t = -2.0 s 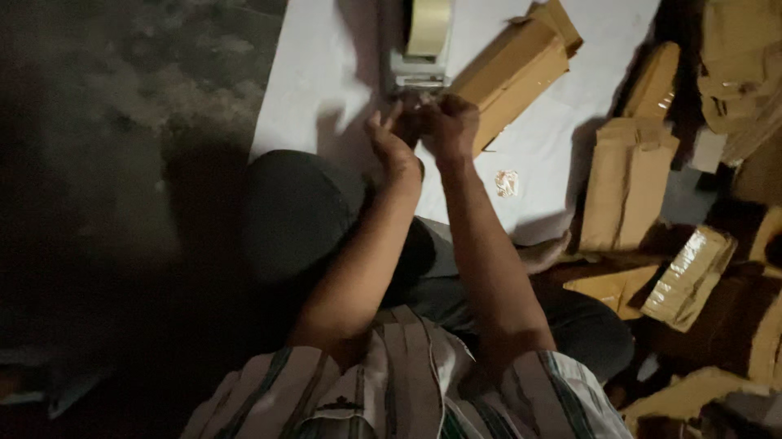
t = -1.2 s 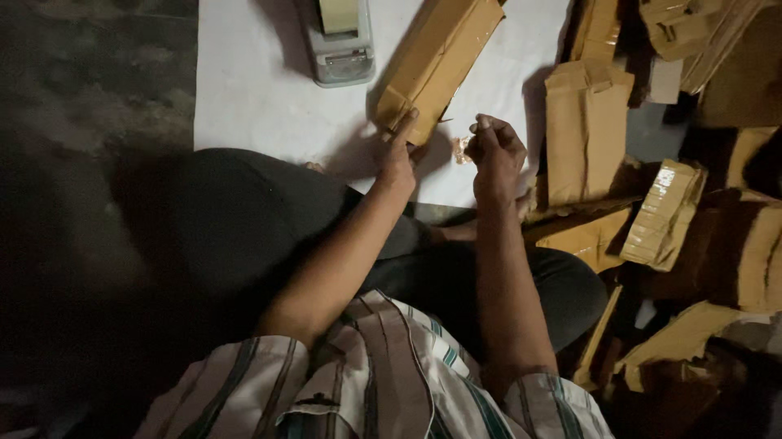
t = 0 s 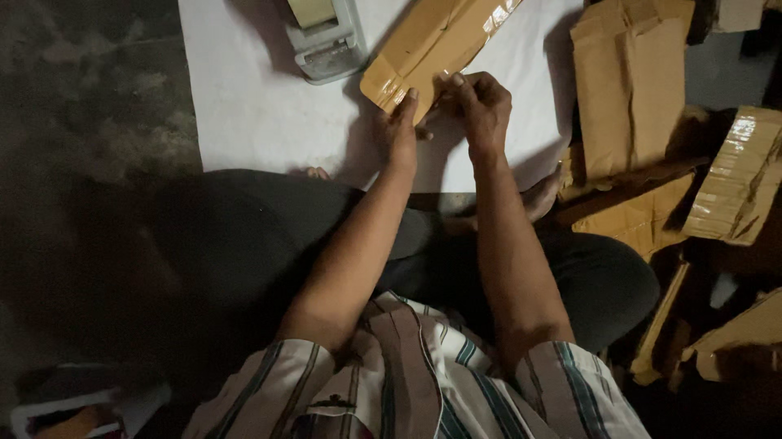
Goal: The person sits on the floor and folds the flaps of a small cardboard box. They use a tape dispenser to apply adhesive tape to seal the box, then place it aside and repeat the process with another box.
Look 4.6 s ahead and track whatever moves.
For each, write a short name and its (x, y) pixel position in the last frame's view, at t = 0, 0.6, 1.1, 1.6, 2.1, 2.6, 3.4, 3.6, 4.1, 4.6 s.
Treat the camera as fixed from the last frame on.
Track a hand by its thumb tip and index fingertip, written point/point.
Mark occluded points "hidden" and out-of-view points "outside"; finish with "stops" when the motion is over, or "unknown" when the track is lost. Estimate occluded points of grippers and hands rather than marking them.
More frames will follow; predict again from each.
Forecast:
small brown cardboard box: (437, 39) (439, 51) (439, 54) (445, 51) (455, 49) (442, 49) (454, 46) stops
strip of clear tape: (445, 77) (441, 93) (445, 93) (446, 96) (446, 98) (447, 101) (436, 119) (457, 102) (457, 98) (452, 98)
right hand: (459, 78)/(457, 89) (447, 81)/(456, 97) (441, 80)/(482, 82) (471, 65)/(481, 74) (497, 99)/(483, 107) (458, 114)/(461, 90) (443, 123)/(441, 143) (470, 94)/(467, 116) (460, 84)/(468, 100) (456, 89)/(464, 104)

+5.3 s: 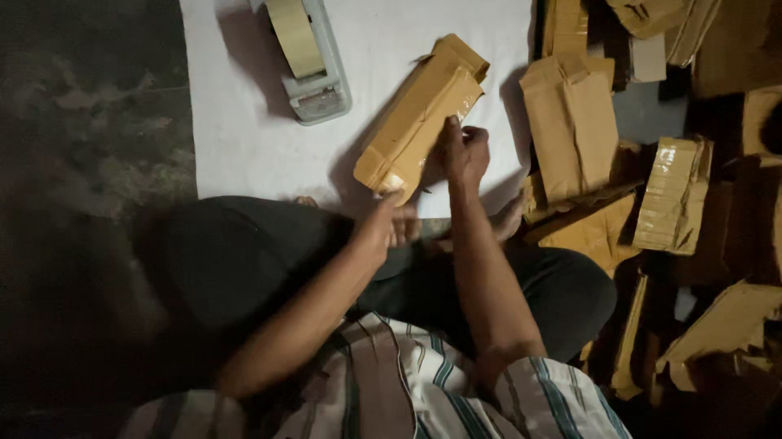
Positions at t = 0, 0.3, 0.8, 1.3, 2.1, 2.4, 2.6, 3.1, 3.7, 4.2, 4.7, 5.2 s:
small brown cardboard box: (422, 122) (423, 127) (417, 126) (419, 152) (425, 197) (420, 210) (415, 213) (403, 226) (402, 224) (405, 220) (403, 232) (402, 227)
left hand: (401, 189)/(405, 194) (399, 154)/(380, 149) (415, 134)/(375, 120) (414, 124)/(388, 81) (434, 189)/(434, 109) (432, 152)/(427, 119) (418, 141)/(419, 120) (424, 154)/(422, 135) (429, 151)/(408, 117) (435, 163)/(424, 135) (431, 154)/(423, 139) (442, 164)/(435, 152)
right hand: (453, 117)/(465, 128) (440, 123)/(455, 128) (428, 122)/(443, 116) (441, 123)/(474, 77) (511, 102)/(495, 116) (484, 118)/(474, 120) (476, 132)/(467, 115) (477, 129)/(460, 116) (468, 131)/(457, 112) (466, 129)/(451, 119) (451, 142)/(445, 132) (456, 136)/(442, 135)

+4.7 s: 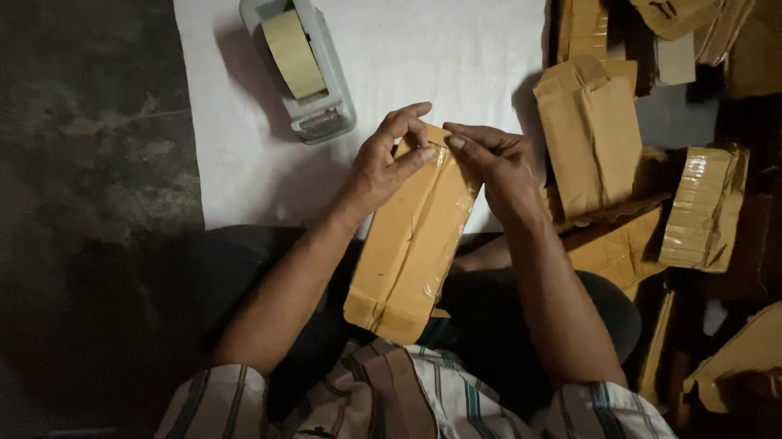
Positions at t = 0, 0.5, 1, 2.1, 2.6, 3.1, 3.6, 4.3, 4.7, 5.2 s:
small brown cardboard box: (413, 232) (412, 227) (407, 227) (401, 233) (421, 215) (423, 204) (448, 160) (442, 169) (447, 170) (448, 155)
left hand: (439, 154)/(431, 139) (450, 164)/(443, 152) (433, 156)/(427, 150) (427, 145)/(422, 138) (430, 131)/(426, 121) (401, 122)/(403, 129) (435, 180)/(431, 125) (419, 148)/(400, 133) (436, 162)/(415, 130) (427, 151)/(419, 124)
right hand: (459, 142)/(453, 132) (463, 135)/(450, 136) (455, 142)/(436, 136) (440, 159)/(430, 140) (453, 122)/(449, 104) (501, 180)/(427, 166) (436, 149)/(433, 129) (445, 174)/(484, 133) (477, 161)/(471, 133) (474, 143)/(520, 95)

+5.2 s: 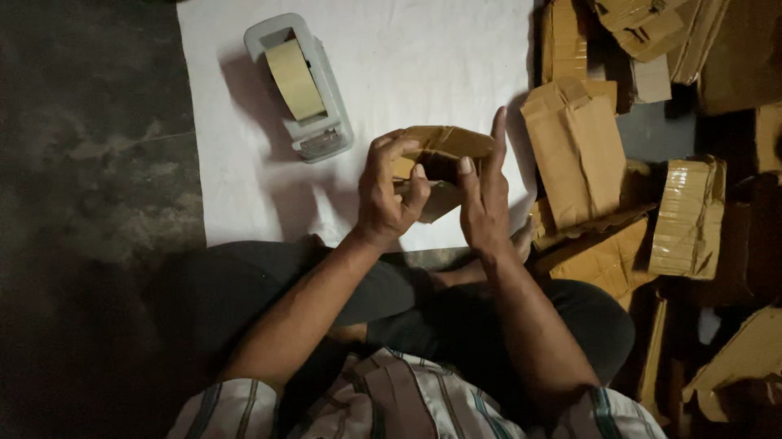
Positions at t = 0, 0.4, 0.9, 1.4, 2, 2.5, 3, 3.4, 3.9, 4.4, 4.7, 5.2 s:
small brown cardboard box: (440, 171) (440, 173) (435, 169) (436, 176) (444, 210) (422, 195) (415, 198) (426, 199) (407, 199) (420, 179) (428, 179) (418, 211)
left hand: (420, 167)/(411, 142) (420, 164)/(415, 146) (410, 157)/(404, 143) (420, 156)/(419, 150) (461, 199)/(466, 164) (439, 214)/(468, 155) (481, 257)/(486, 203) (471, 231)/(483, 176) (455, 215)/(440, 168) (452, 201)/(409, 148) (445, 210)/(411, 146) (422, 154)/(402, 111)
right hand: (465, 159)/(507, 113) (481, 176)/(514, 151) (470, 183)/(491, 166) (465, 182)/(459, 164) (465, 193)/(450, 179) (470, 193)/(465, 190) (468, 217)/(451, 199) (486, 165)/(443, 169) (434, 216)/(441, 184) (433, 212)/(436, 189) (488, 168)/(504, 137) (438, 155)/(434, 143)

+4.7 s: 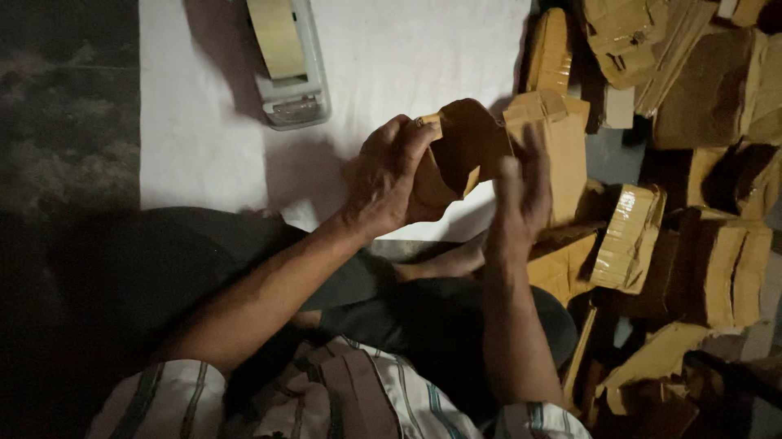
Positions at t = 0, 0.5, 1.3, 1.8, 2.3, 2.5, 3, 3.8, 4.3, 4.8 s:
small brown cardboard box: (437, 165) (417, 196) (412, 195) (410, 198) (407, 197) (409, 199) (406, 198) (417, 111) (417, 129) (430, 130)
left hand: (445, 200)/(432, 126) (435, 137)/(421, 87) (410, 133)/(428, 123) (411, 138)/(425, 136) (414, 131)/(425, 128) (413, 131)/(419, 129) (414, 148)/(417, 135) (370, 131)/(349, 102) (375, 133)/(354, 86) (371, 132)/(351, 89)
right hand: (505, 164)/(523, 135) (447, 141)/(444, 128) (447, 136)/(438, 118) (455, 139)/(438, 121) (447, 145)/(433, 139) (450, 144)/(436, 137) (446, 147)/(445, 125) (476, 127)/(486, 105) (456, 136)/(481, 106) (493, 132)/(495, 110)

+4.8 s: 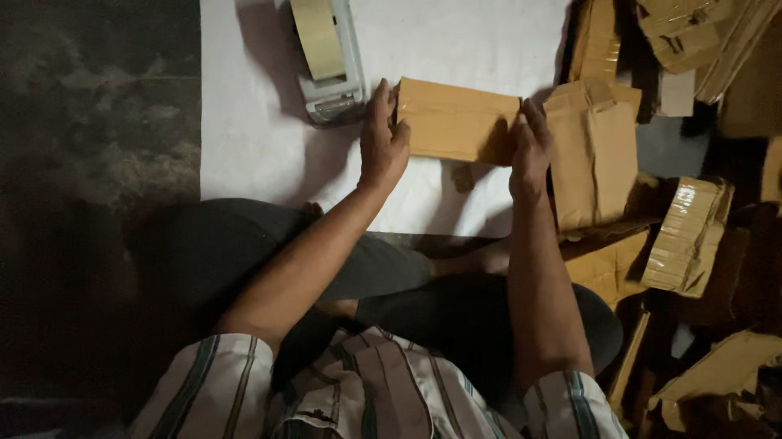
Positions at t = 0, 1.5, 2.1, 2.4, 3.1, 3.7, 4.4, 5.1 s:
small brown cardboard box: (458, 122) (437, 130) (444, 128) (445, 128) (446, 108) (433, 108) (417, 95) (417, 95)
strip of clear tape: hidden hidden hidden hidden hidden hidden (327, 56) (344, 98)
left hand: (400, 125)/(380, 85) (392, 129)/(366, 110) (402, 130)/(381, 99) (407, 144)/(390, 109) (423, 153)/(416, 101) (419, 157)/(393, 112) (295, 114)/(325, 98) (317, 104)/(339, 95)
right hand: (523, 121)/(526, 99) (537, 132)/(533, 117) (495, 128)/(513, 116) (489, 131)/(504, 110) (456, 129)/(497, 98) (440, 111)/(450, 98) (321, 54)/(342, 64) (351, 103)/(359, 103)

